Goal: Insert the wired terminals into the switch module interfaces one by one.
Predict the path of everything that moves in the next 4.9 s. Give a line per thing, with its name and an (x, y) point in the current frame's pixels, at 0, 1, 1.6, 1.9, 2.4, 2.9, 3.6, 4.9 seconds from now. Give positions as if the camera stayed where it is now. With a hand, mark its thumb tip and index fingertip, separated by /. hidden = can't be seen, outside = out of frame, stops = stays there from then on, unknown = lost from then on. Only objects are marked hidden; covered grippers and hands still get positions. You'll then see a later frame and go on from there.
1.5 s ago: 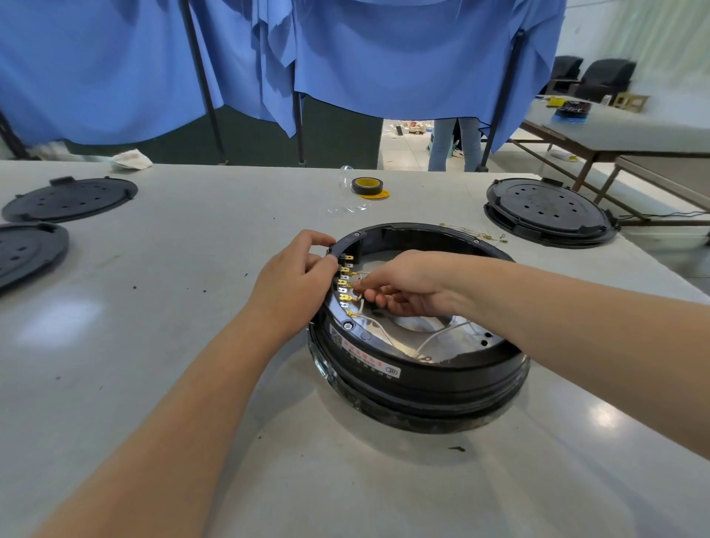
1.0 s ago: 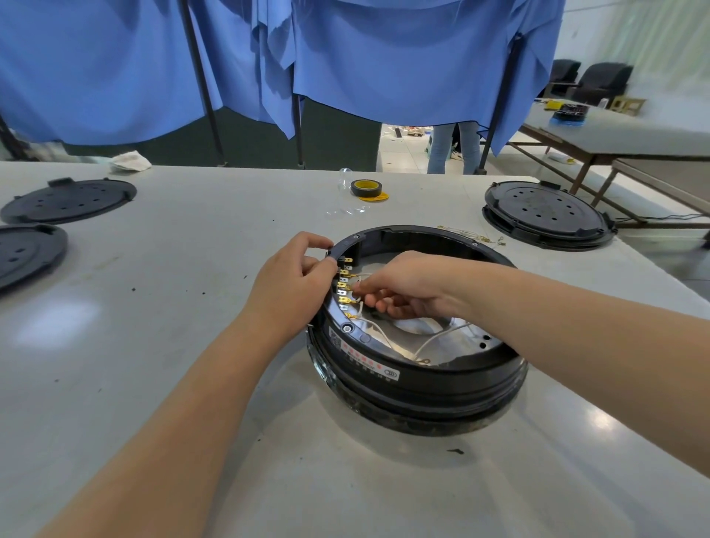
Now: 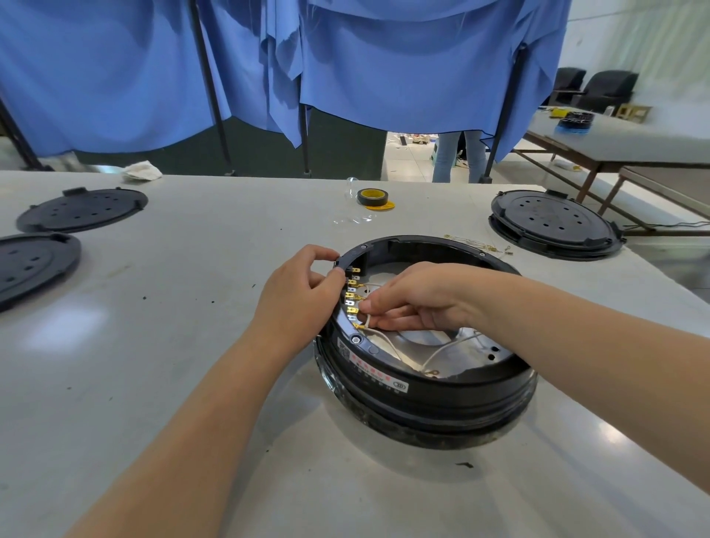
white lead wire with brass spade connector: (449, 345) (449, 345) (449, 345) (449, 345) (449, 345) (449, 345) (466, 346) (459, 343)
left hand: (339, 264)/(342, 252) (352, 265)/(343, 260) (346, 269)/(344, 258) (346, 270)/(344, 260) (347, 270)/(344, 260) (346, 266)/(344, 245) (503, 333)/(480, 325) (490, 310)/(498, 320)
right hand: (362, 314)/(361, 314) (384, 277)/(390, 279) (479, 237)/(477, 234) (464, 240)/(451, 234) (463, 241)/(449, 240) (480, 249)/(464, 243) (505, 270)/(482, 249) (506, 271)/(486, 253)

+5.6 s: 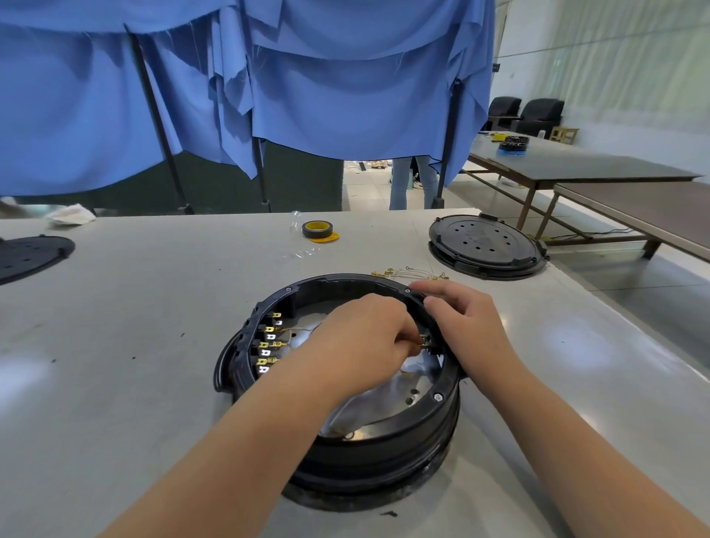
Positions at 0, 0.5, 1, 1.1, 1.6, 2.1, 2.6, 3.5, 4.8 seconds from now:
white wire harness with four brass terminals: hidden hidden hidden hidden (392, 273) (392, 273) (387, 274) (346, 272) (317, 286)
left hand: (419, 339)/(423, 350) (422, 336)/(425, 346) (425, 324)/(423, 330) (425, 325)/(421, 331) (322, 265)/(326, 262) (286, 282)/(296, 281) (287, 283)/(296, 285) (331, 308)/(323, 301) (292, 294)/(289, 297)
right hand: (430, 302)/(410, 285) (426, 301)/(408, 284) (427, 302)/(409, 285) (427, 303)/(409, 286) (429, 292)/(411, 283) (402, 266)/(386, 270) (397, 267)/(386, 271) (339, 263)/(325, 265) (329, 276)/(316, 286)

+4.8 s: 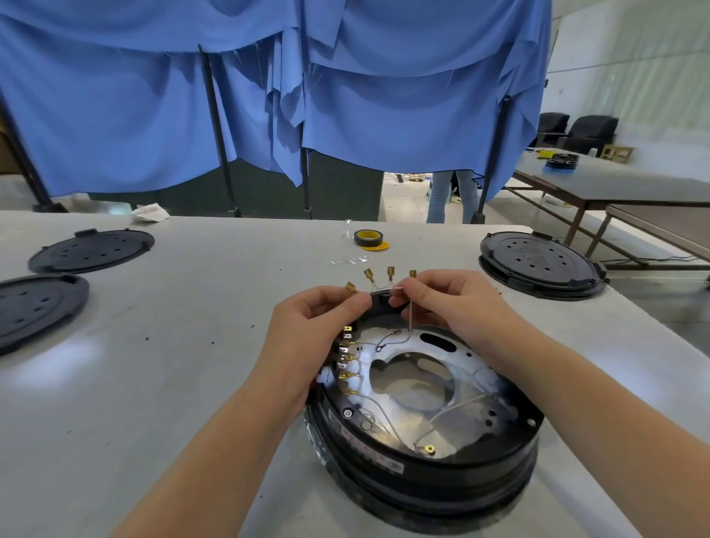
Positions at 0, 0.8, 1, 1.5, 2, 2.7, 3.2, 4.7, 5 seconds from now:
white wire harness with four brass terminals: (394, 289) (401, 295) (401, 294) (385, 358) (376, 363) (375, 363) (371, 367) (364, 366) (364, 366)
left hand: (370, 296)/(366, 298) (379, 303)/(383, 317) (381, 306)/(387, 315) (341, 311)/(336, 318) (344, 311)/(331, 321) (340, 310)/(326, 324) (339, 310)/(314, 337) (342, 310)/(305, 344) (341, 309)/(308, 344)
right hand: (401, 282)/(388, 290) (409, 273)/(401, 290) (409, 276)/(398, 286) (379, 330)/(372, 343) (355, 341)/(364, 339) (356, 337)/(357, 340) (353, 338)/(354, 340) (346, 335)/(349, 338) (345, 334)/(346, 336)

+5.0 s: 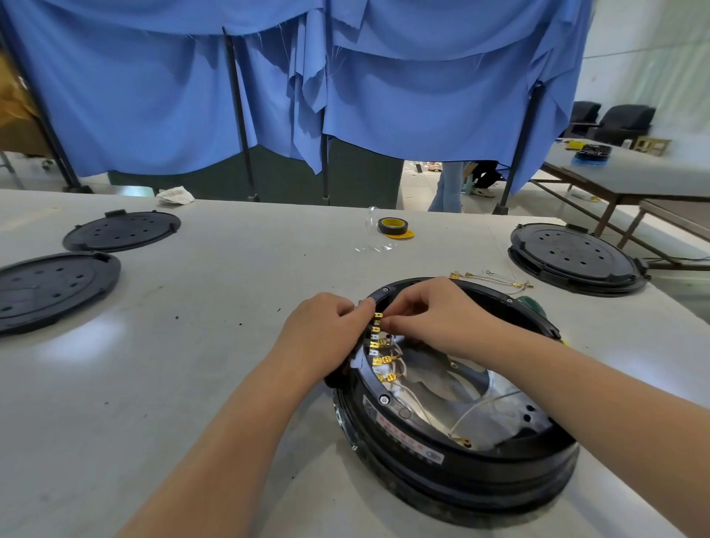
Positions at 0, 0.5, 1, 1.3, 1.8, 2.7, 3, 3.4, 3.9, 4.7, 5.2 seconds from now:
left hand: (372, 295)/(339, 329) (374, 311)/(329, 333) stops
right hand: (376, 321)/(377, 322) (391, 331)/(391, 336) (385, 342)/(379, 347) (389, 338)/(383, 341) (383, 335)/(384, 340) (378, 337)/(378, 341) (377, 336)/(377, 342) (388, 325)/(390, 328) (397, 354)/(380, 356) stops

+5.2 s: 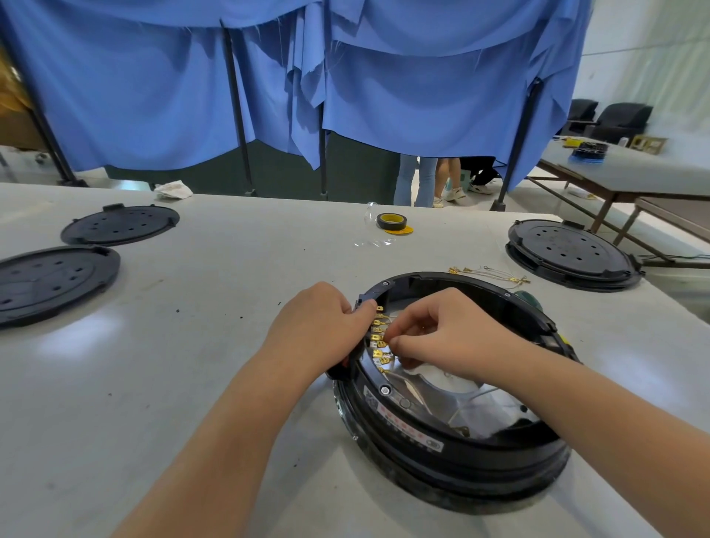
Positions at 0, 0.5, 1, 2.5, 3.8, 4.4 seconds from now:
right hand: (395, 344)/(383, 346) (397, 343)/(385, 345) (385, 349)/(383, 349) (376, 345)/(384, 353) (375, 368)/(383, 370) (378, 362)/(387, 367)

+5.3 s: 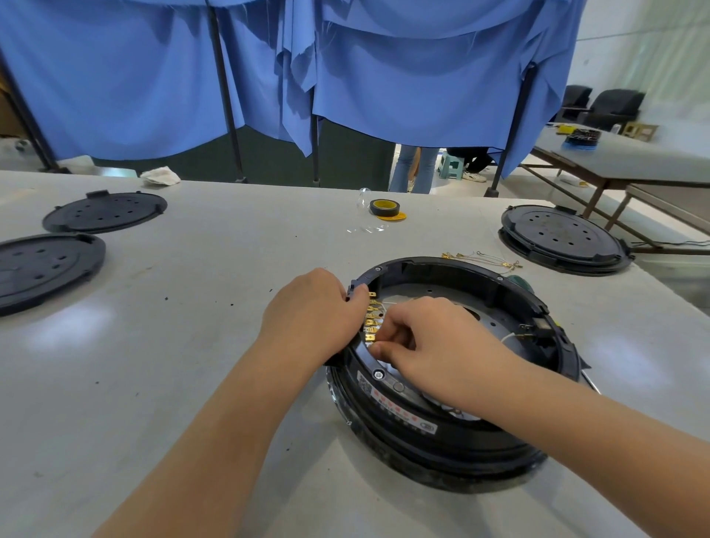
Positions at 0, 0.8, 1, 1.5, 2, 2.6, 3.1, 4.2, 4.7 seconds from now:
white wire harness with four brass terminals: (378, 326) (378, 326) (391, 320) stops
single white wire with brass terminals: hidden hidden hidden (479, 255) (473, 257) (478, 258) (415, 241) (417, 281) (413, 299)
left hand: (360, 281)/(329, 315) (359, 284)/(322, 310) (365, 281)/(351, 270) (364, 283)/(369, 261) (364, 282)/(369, 260) (364, 284)/(371, 261) (383, 270)/(381, 256) (380, 269)/(386, 274) (362, 269)/(361, 276)
right hand: (366, 344)/(386, 355) (365, 344)/(367, 336) (400, 311)/(404, 312) (493, 254)/(489, 253) (482, 269)/(477, 272) (486, 248)/(478, 248) (434, 237)/(420, 238) (386, 286)/(389, 266) (389, 286)/(382, 285)

